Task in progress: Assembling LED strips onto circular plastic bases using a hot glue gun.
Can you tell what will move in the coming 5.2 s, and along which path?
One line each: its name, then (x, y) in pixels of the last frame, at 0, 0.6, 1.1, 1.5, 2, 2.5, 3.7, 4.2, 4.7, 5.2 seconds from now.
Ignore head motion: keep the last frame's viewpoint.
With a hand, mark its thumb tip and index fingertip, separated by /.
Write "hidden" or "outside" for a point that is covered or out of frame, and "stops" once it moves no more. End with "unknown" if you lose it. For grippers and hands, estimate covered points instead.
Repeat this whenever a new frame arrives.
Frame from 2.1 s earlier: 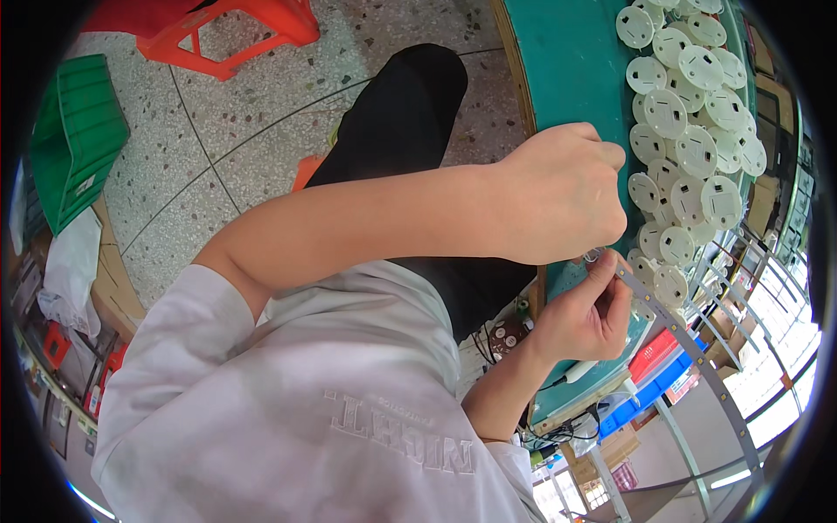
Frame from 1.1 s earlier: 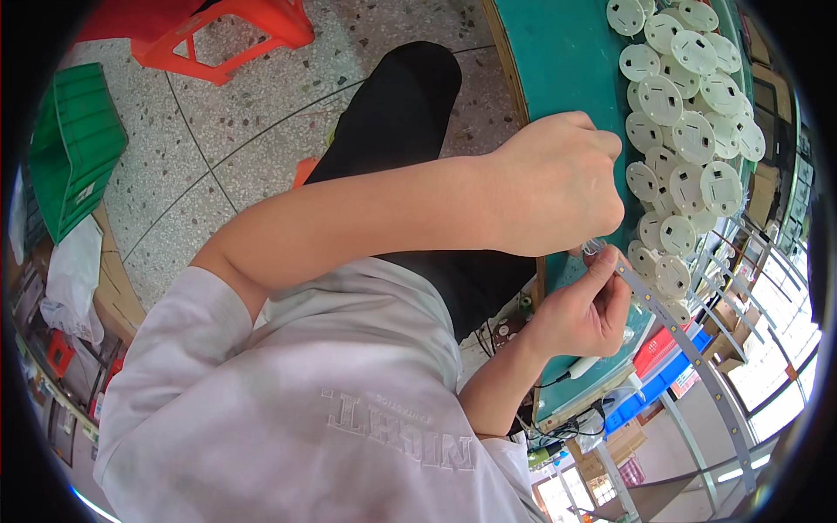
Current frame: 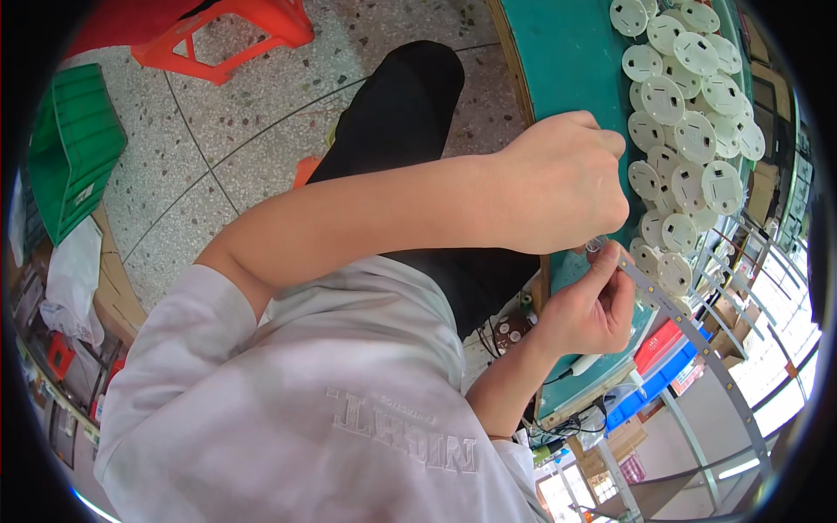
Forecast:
LED strip with round white plastic base: (685, 327) (679, 323) (684, 321) (678, 321) (687, 317) (671, 273) (674, 237) (667, 272) (669, 282) (681, 291)
white hot glue gun with orange trigger: (586, 362) (586, 362) (586, 362) (586, 362) (586, 362) (586, 362) (606, 360) (601, 342) (603, 332) hidden
left hand: (570, 234)/(574, 210) (572, 235)/(574, 213) (569, 233)/(573, 212) (573, 233)/(573, 213) (574, 230)/(575, 209) (562, 233)/(592, 218) (563, 231)/(589, 209) (568, 240)/(585, 221) (569, 236)/(577, 223) (567, 236)/(574, 228)
right hand: (617, 245)/(611, 243) (616, 244)/(604, 249) (609, 246)/(607, 246) (609, 244)/(610, 244) (606, 239)/(607, 240) (600, 266)/(623, 261) (556, 346)/(572, 326) (560, 336)/(572, 320) (589, 338)/(608, 340) (625, 247)/(640, 239)

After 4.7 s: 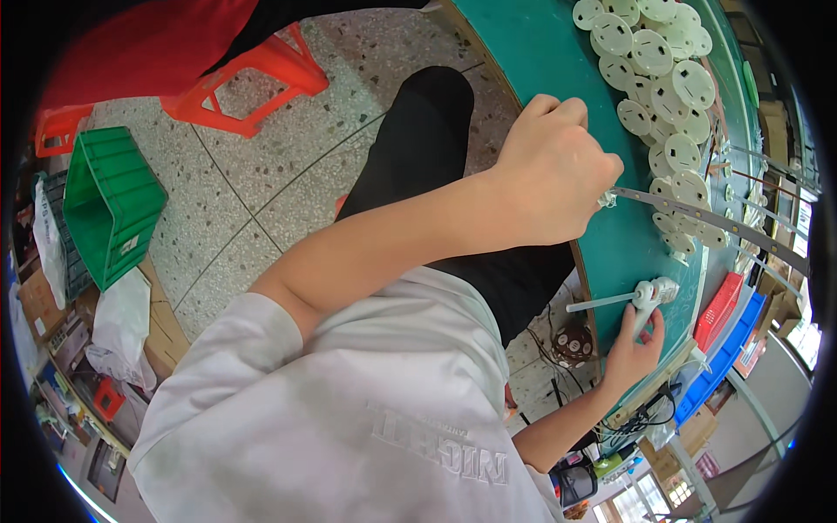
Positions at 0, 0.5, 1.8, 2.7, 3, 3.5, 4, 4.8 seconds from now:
LED strip with round white plastic base: (693, 213) (706, 217) (665, 154) (627, 168) (657, 231) (684, 235) (692, 239) (691, 253)
white hot glue gun with orange trigger: (650, 298) hidden (668, 315) (672, 376) (663, 355) (607, 303) (596, 285) (590, 281)
right hand: (638, 312)/(659, 311) (640, 191)/(653, 181) (622, 204)/(634, 196) (643, 382)/(671, 345) (622, 373)/(638, 338) (572, 323)/(577, 300) (564, 300)/(572, 297) (564, 301)/(571, 279)

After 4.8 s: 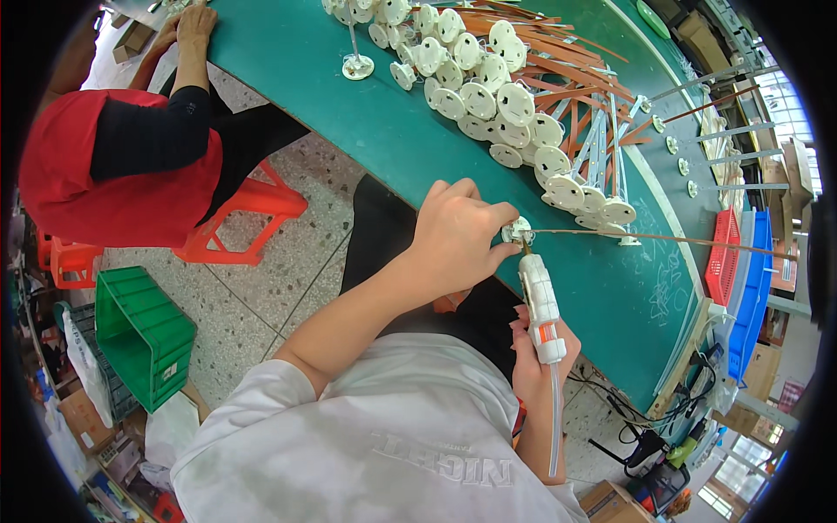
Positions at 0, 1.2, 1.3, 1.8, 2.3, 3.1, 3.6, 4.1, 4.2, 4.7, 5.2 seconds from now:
LED strip with round white plastic base: (625, 235) (620, 234) (619, 234) (620, 231) (621, 229) (621, 222) (619, 227) (618, 225) (618, 226) (620, 215) (618, 225)
right hand: (527, 330)/(527, 309) (522, 304)/(528, 316) (522, 304)/(527, 318) (522, 304)/(527, 320) stops

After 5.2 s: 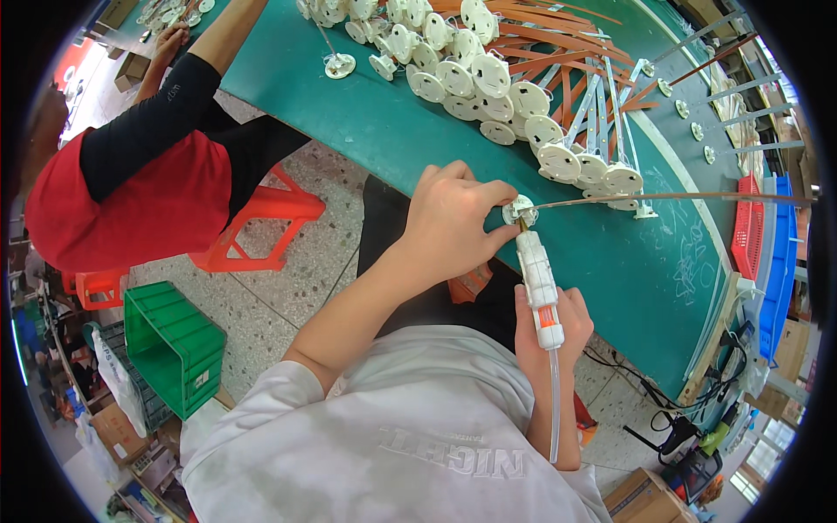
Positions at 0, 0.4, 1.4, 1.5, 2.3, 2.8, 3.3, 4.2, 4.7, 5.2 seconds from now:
LED strip with round white plastic base: (628, 197) (625, 188) (621, 176) (623, 177) (578, 133) (615, 182) (610, 200) (641, 210) (628, 205) (659, 231)
white hot glue gun with orange trigger: (539, 288) (538, 286) (537, 289) (537, 289) (546, 286) (623, 301) (669, 286) (676, 285) (676, 285) (665, 275)
left hand: (504, 229)/(513, 200) (504, 226)/(533, 197) (505, 225)/(526, 196) (505, 226)/(525, 196) (511, 228)/(509, 198) (535, 248)/(529, 219) (539, 253)/(540, 217) (537, 268)/(561, 231) (558, 276)/(585, 249) (561, 273)/(577, 240)
right hand: (526, 290)/(537, 298) (527, 291)/(537, 298) (524, 300)/(541, 311) (523, 304)/(542, 314) (536, 297)/(547, 306) (608, 305)/(613, 318) (650, 293)/(673, 300) (584, 259)/(587, 247) (602, 273)/(602, 257) (660, 308)/(685, 284)

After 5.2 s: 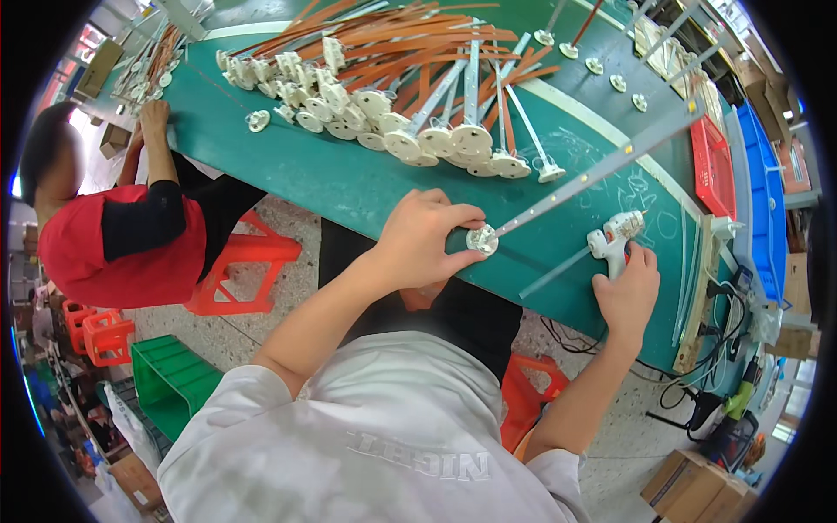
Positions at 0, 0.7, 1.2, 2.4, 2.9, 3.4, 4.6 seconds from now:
LED strip with round white plastic base: (573, 188) (578, 203) (583, 206) (577, 191) (570, 184) (563, 181) (482, 149)
white hot glue gun with orange trigger: (616, 239) (571, 291) (551, 292) (538, 297) (537, 297) (541, 293) (531, 295)
right hand: (617, 275)/(641, 241) (560, 319)/(558, 314) (537, 322)/(535, 308) (520, 313)/(533, 321) (520, 313)/(536, 325) (521, 311)/(532, 318) (521, 311)/(532, 314)

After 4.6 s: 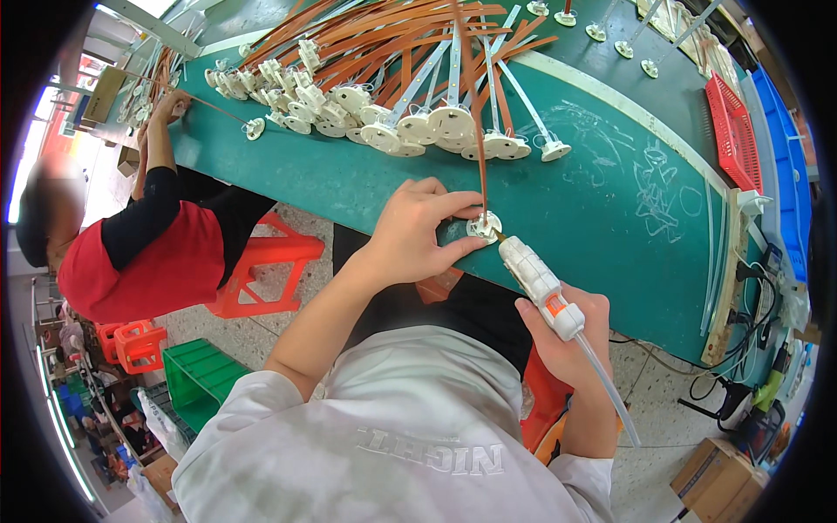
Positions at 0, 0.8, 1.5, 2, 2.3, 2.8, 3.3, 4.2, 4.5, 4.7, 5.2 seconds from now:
LED strip with round white plastic base: (476, 131) (515, 143) (537, 141) (567, 173) (486, 159) (713, 109) (697, 39) (700, 41) (702, 39) (697, 29) (697, 29)
white hot glue gun with orange trigger: (539, 285) (540, 291) (638, 226) (656, 214) stops
left hand: (477, 244)/(484, 202) (483, 246)/(484, 203) (483, 247)/(485, 204) (481, 248)/(485, 206) (484, 248)/(488, 203) (472, 242)/(468, 219) (429, 210)/(416, 192) (426, 219)/(418, 194) (429, 215)/(415, 194) (428, 213)/(413, 194) (409, 217)/(398, 211)
right hand: (530, 303)/(542, 305) (530, 311)/(551, 319) (629, 244)/(650, 240) (592, 252)/(617, 218) (491, 218)/(499, 198) (683, 115)/(673, 116) (674, 70)/(679, 74) (681, 74)/(689, 81) (682, 78)/(693, 87) (685, 84)/(694, 93) (460, 78)/(488, 87)

